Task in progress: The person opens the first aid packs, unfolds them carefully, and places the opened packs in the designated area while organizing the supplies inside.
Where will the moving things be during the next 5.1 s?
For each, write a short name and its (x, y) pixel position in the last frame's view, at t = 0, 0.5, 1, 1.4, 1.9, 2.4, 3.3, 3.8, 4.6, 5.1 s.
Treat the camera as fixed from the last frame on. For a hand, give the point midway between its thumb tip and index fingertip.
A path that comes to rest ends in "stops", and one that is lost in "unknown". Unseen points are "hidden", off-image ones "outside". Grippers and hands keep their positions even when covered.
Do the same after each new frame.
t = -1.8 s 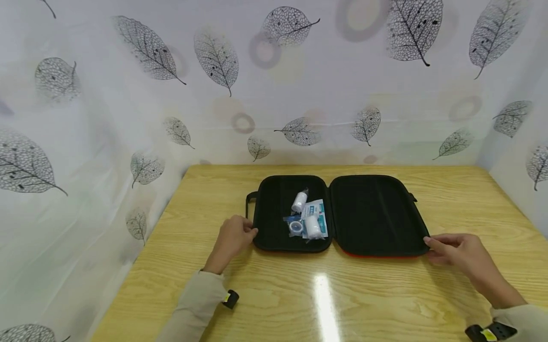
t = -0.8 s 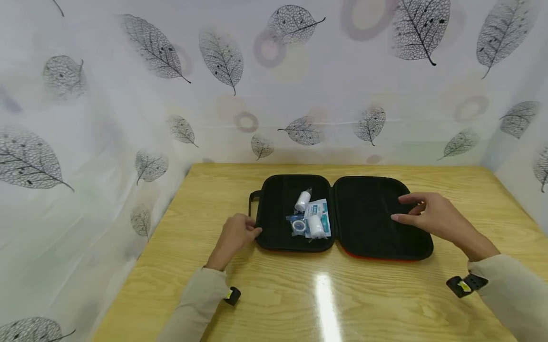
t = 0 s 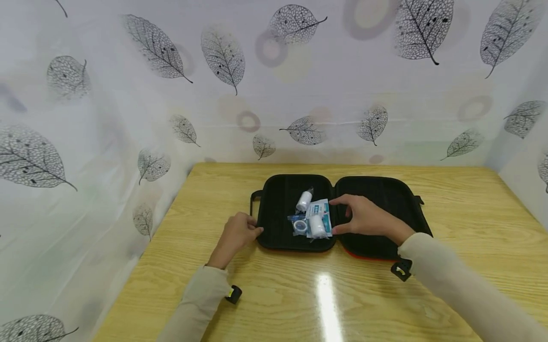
wrapped white bandage roll: (317, 226) (317, 226) (318, 225) (325, 216) (354, 200) (384, 194) (395, 193) (387, 193) (380, 197) (380, 196)
right hand: (330, 218) (316, 225) (318, 225) (326, 217) (355, 201) (384, 194) (396, 193) (387, 194) (383, 197) (389, 198)

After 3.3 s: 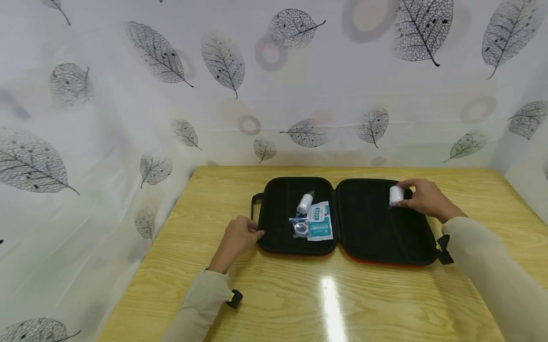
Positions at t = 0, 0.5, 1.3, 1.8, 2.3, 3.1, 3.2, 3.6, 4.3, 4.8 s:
wrapped white bandage roll: (396, 196) (388, 196) (381, 199) (381, 199) (377, 198) stops
right hand: (397, 196) (388, 197) (385, 199) (390, 200) (388, 201) (379, 192) (372, 192) (344, 194) (309, 197) (304, 198)

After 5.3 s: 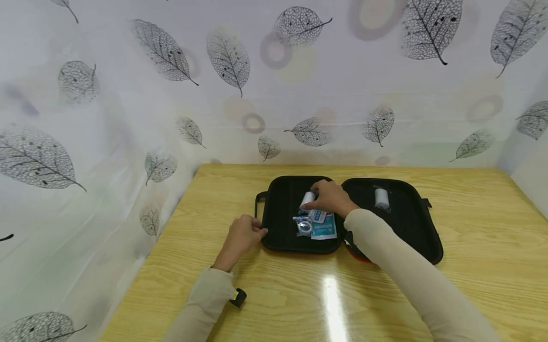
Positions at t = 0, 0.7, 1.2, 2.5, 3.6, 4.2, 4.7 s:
wrapped white bandage roll: (307, 200) (318, 194) (354, 192) (407, 212) (398, 214) (389, 216) (389, 215)
right hand: (307, 199) (318, 193) (354, 191) (408, 211) (401, 212) stops

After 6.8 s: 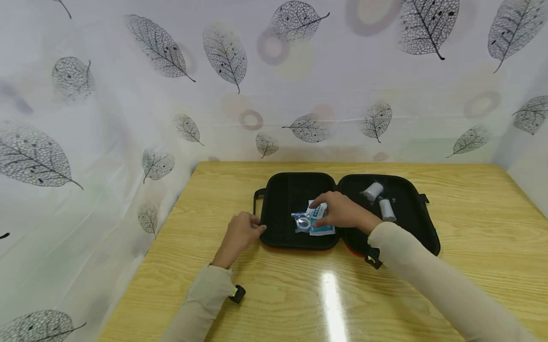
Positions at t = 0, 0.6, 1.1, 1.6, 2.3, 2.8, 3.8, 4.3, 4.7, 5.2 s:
tape roll in blue wrapper: (303, 222) (301, 225) (300, 224) (301, 220) (341, 202) (388, 203) (411, 227) (402, 230) (399, 229) (394, 229)
right hand: (311, 217) (304, 226) (303, 228) (304, 223) (344, 207) (389, 209) (415, 232) (406, 234) stops

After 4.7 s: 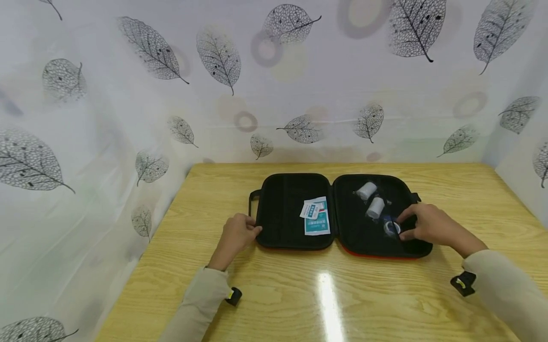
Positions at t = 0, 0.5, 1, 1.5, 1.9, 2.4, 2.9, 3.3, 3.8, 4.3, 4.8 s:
left hand: (259, 227) (259, 226) (258, 226) (259, 226) (259, 226) (259, 226) (258, 223) (274, 207) (299, 204) (305, 204) (310, 208)
right hand: (399, 232) (397, 230) (420, 215) stops

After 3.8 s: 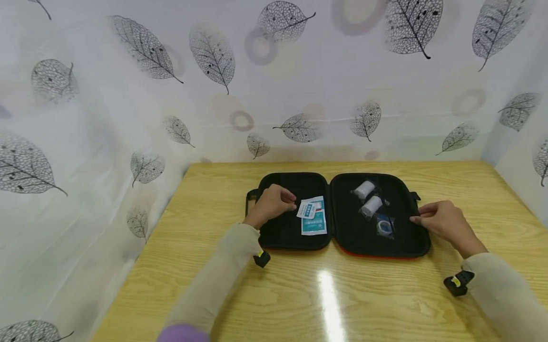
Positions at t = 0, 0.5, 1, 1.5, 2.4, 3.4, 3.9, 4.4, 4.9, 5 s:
small white and blue wipe packet: (307, 210) (307, 210) (308, 212) (310, 214) (305, 206) (268, 189) (277, 191) (285, 192) stops
left hand: (295, 204) (302, 203) (307, 207) (309, 211) (301, 197) (262, 182) (271, 185) (278, 185) stops

